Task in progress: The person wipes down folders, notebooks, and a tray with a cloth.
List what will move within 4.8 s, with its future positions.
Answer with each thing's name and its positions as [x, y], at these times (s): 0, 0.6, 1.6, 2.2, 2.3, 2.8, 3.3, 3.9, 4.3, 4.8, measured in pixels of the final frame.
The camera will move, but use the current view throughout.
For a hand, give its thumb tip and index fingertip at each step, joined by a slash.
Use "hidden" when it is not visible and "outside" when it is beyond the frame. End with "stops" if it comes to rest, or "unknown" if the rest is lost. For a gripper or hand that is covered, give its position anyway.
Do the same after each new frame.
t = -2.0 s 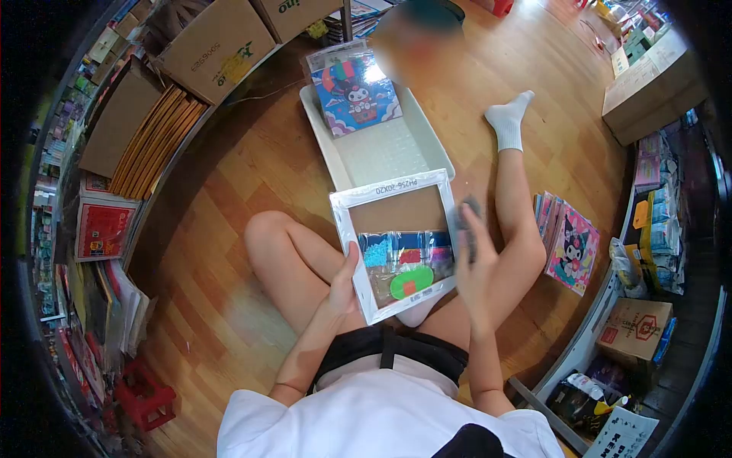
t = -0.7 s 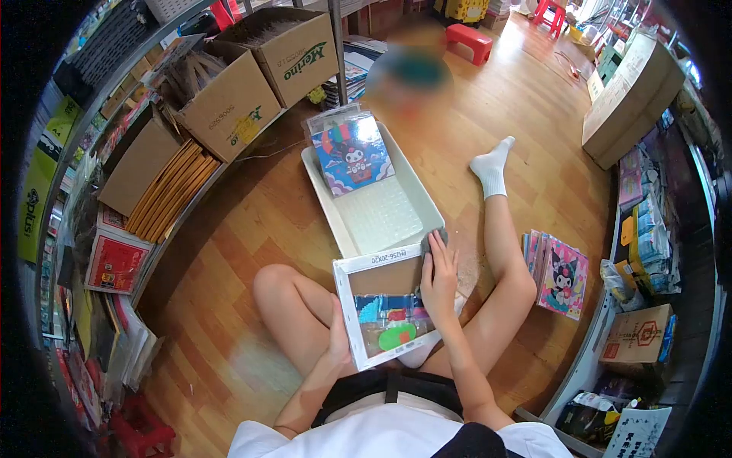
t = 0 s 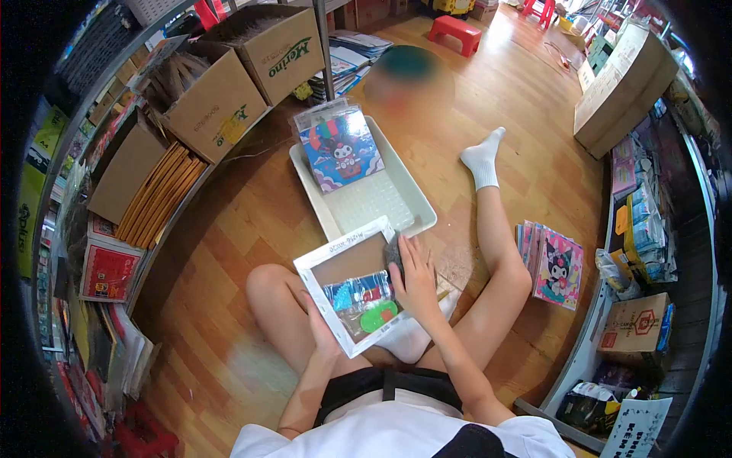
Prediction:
pink cartoon canvas kit with white frame: [355, 285] [375, 266] [560, 267] stops
blue cartoon canvas kit with white frame: [342, 150] [342, 150] [342, 150] [343, 151] [344, 151] [374, 204] [417, 279] [408, 278] [386, 265] [390, 270]
gray cleaning cloth: [396, 260] [421, 287] [558, 322] [529, 309] [513, 307] [473, 281] [417, 254] [443, 262] [409, 283] [387, 301]
left hand: [300, 293]/[332, 274] [327, 272]/[357, 255] [348, 235]/[363, 235] [332, 172]/[313, 167] [333, 174]/[312, 167] [356, 209]/[354, 199] [381, 287]/[398, 279] [351, 282]/[390, 272] [331, 274]/[372, 263] [331, 279]/[369, 268]
right hand: [391, 268]/[403, 238] [418, 303]/[426, 272] [576, 309]/[569, 316] [550, 297]/[537, 291] [535, 294]/[522, 289] [495, 275]/[483, 262] [396, 267]/[407, 234] [428, 275]/[442, 246] [405, 304]/[410, 273] [373, 319]/[368, 288]

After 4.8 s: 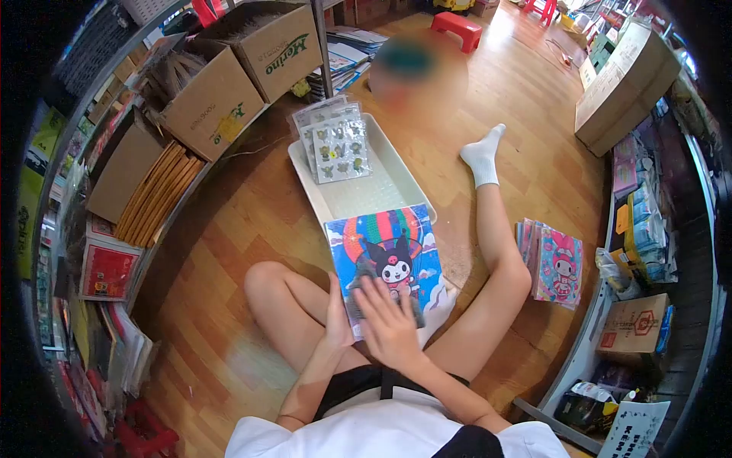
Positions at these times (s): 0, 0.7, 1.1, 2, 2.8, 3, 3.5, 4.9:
blue cartoon canvas kit with white frame: [387, 269] [393, 288] [421, 302] [392, 249] [374, 271] [381, 270] hidden [378, 271]
gray cleaning cloth: [383, 300] [393, 304] [409, 265] [449, 311] [386, 292] [374, 292] [361, 282] [419, 307]
left hand: [327, 278]/[366, 266] [336, 284]/[373, 277] [359, 293]/[391, 292] [368, 293]/[308, 259] [332, 282]/[369, 269] [316, 288]/[357, 270] unknown
right hand: [370, 318]/[364, 287] [377, 320]/[376, 289] [384, 272]/[390, 237] [460, 282]/[452, 271] [366, 320]/[367, 280] [361, 318]/[351, 287] [363, 313]/[355, 283] [409, 335]/[415, 301]

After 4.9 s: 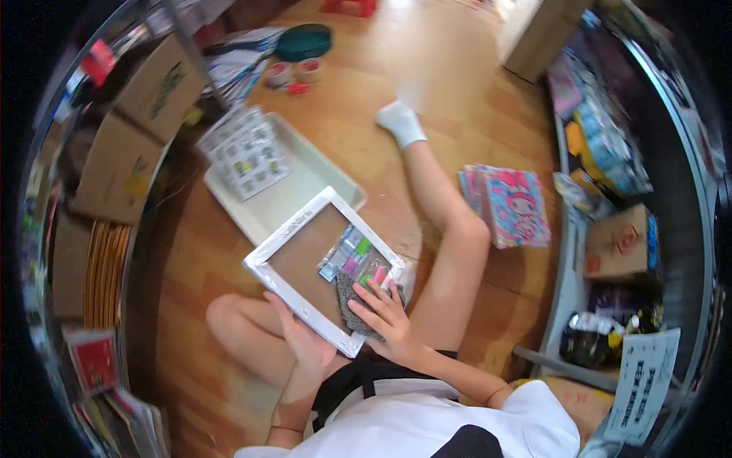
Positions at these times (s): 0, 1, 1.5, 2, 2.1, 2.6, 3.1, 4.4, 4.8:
blue cartoon canvas kit with white frame: [325, 270] [522, 204] stops
gray cleaning cloth: [361, 305] [533, 282] [406, 244] [360, 224] [365, 235] [397, 264] [335, 253] [294, 278] [251, 197]
bunch of packaged sticker sheets: [245, 152] [245, 152] [242, 155] [255, 155] [261, 158] [186, 243] [184, 291] stops
white plastic tray: [284, 185] [284, 185] [284, 185] [278, 205] [284, 208] [307, 229] [281, 247] [251, 232] [246, 234]
left hand: [269, 294]/[300, 263] [225, 222]/[233, 221] [248, 177]/[215, 175] [253, 169]/[223, 174] [263, 173]/[252, 168] [182, 257]/[187, 254] [205, 266]/[184, 263] [256, 244]/[235, 223] [251, 244]/[230, 224]
right hand: [364, 334]/[352, 302] [537, 257]/[537, 261] [391, 227]/[400, 205] [359, 217]/[352, 196] [365, 228]/[357, 206] [396, 251]/[388, 230] [330, 251]/[333, 220] [299, 292]/[296, 288] [244, 204]/[243, 199]

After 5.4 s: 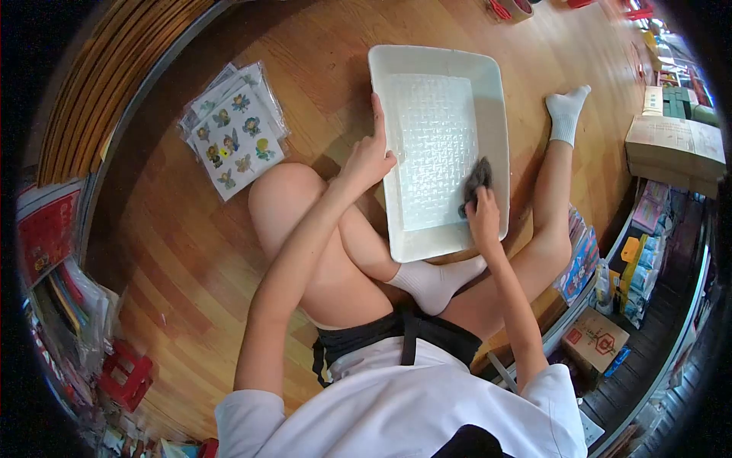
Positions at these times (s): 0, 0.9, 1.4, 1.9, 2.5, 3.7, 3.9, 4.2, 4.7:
gray cleaning cloth: [476, 185] [469, 197] [448, 61] [449, 204] [389, 44] [471, 126] [527, 113] [528, 122] [528, 122]
white plastic tray: [438, 151] [444, 154] [439, 140] [437, 146] [455, 164] [480, 193] [487, 187] [496, 185] [505, 196]
left hand: [391, 155]/[372, 97] [393, 156]/[370, 99] [388, 147]/[364, 91] [388, 136]/[367, 90] [385, 127]/[378, 92] [395, 160]/[379, 124] [394, 155]/[383, 136] [393, 154]/[381, 135] [397, 155]/[391, 145]
right hand: [470, 206]/[474, 195] [485, 217]/[481, 211] [463, 59]/[462, 53] [456, 222]/[452, 211] [402, 48]/[404, 39] [518, 167]/[519, 151] [558, 186]/[556, 172] [574, 290]/[574, 288] [581, 294]/[579, 316]

